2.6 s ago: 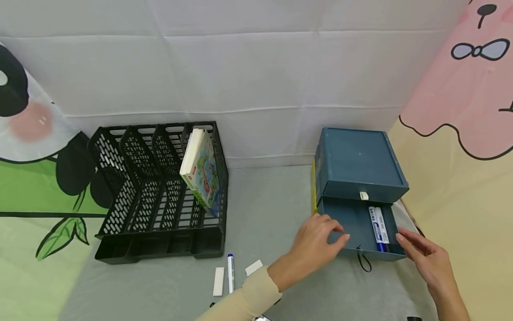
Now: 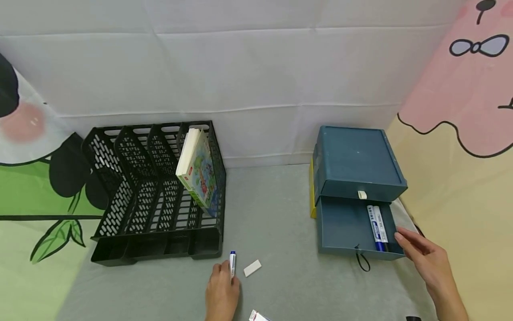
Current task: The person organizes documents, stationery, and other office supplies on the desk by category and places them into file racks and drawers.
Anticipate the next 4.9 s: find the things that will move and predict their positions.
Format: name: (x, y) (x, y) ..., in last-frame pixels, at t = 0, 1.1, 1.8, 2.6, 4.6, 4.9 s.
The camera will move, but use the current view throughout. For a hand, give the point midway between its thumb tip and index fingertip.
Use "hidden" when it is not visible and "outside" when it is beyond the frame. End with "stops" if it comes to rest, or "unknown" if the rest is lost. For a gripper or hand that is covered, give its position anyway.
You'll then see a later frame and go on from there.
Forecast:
blue-capped white marker: (232, 270) (272, 257) (310, 241) (348, 230) (369, 228) (369, 228)
left hand: (225, 270) (267, 243) (305, 226) (341, 219) (358, 219) (349, 217)

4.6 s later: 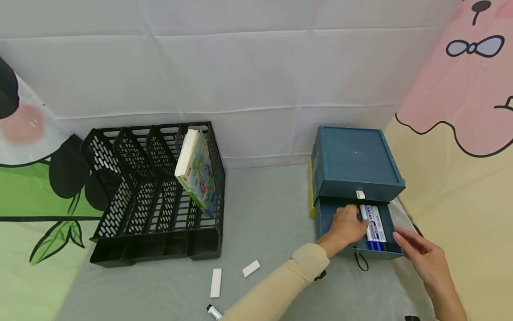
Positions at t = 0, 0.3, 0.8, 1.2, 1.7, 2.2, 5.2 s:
left hand: (356, 218) (347, 217) (333, 223) (311, 227) (278, 236) (250, 248) unknown

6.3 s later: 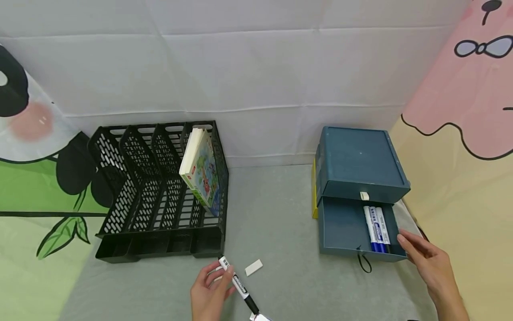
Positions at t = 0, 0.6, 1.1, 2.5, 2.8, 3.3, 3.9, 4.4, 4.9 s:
black-capped white marker: (239, 285) (256, 265) (279, 248) (347, 230) (349, 225) (354, 226) (361, 231) stops
left hand: (220, 262) (242, 242) (271, 225) (337, 212) (338, 210) (342, 207) (351, 210) (356, 216) unknown

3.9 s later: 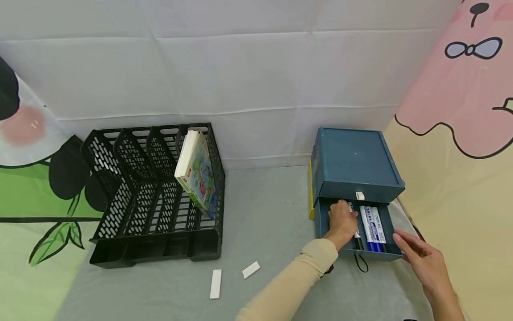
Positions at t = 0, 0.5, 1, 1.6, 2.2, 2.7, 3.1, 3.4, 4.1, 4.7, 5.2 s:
blue-capped white marker: (366, 228) (366, 228) (366, 228) (366, 228) (366, 228) (366, 228) (366, 228) (366, 228) (366, 228) (366, 228) (363, 217)
black-capped white marker: (357, 230) (361, 228) (360, 229) (359, 231) (359, 231) (359, 231) (359, 231) (359, 231) (359, 231) (359, 231) (352, 216)
right hand: (384, 232) (384, 231) (385, 232) (384, 232) (385, 233) (391, 236) (399, 250) (394, 259) (361, 261) (353, 255) (348, 240)

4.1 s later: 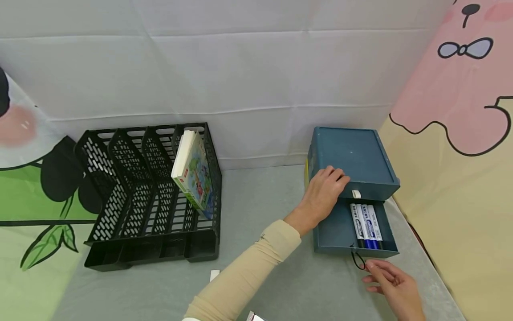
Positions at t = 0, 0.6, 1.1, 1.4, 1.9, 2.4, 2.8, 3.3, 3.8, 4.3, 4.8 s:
blue-capped white marker: (363, 226) (363, 226) (360, 215) (359, 209) hidden hidden hidden hidden hidden hidden hidden
black-capped white marker: (358, 226) (358, 226) (351, 214) (350, 208) hidden hidden hidden hidden hidden hidden hidden
blue drawer with black loop pull: (354, 228) (354, 227) (351, 220) (350, 215) (348, 208) stops
yellow drawer with black loop pull: hidden hidden hidden hidden (336, 215) (336, 215) (336, 215) (340, 215) (340, 216) (341, 224) (342, 231)
right hand: (359, 259) (351, 253) (346, 238) (343, 228) (341, 213) (341, 207) (344, 216) (334, 219) (332, 219) (334, 234) (335, 250)

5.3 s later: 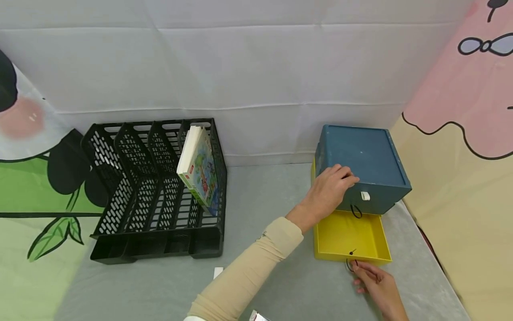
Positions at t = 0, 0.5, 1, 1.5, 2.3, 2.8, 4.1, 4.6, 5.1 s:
left hand: (346, 183) (345, 183) (346, 183) (345, 182) (333, 196) (314, 217) (261, 248) (251, 262) (252, 266)
right hand: (344, 263) (354, 261) (369, 243) (379, 236) stops

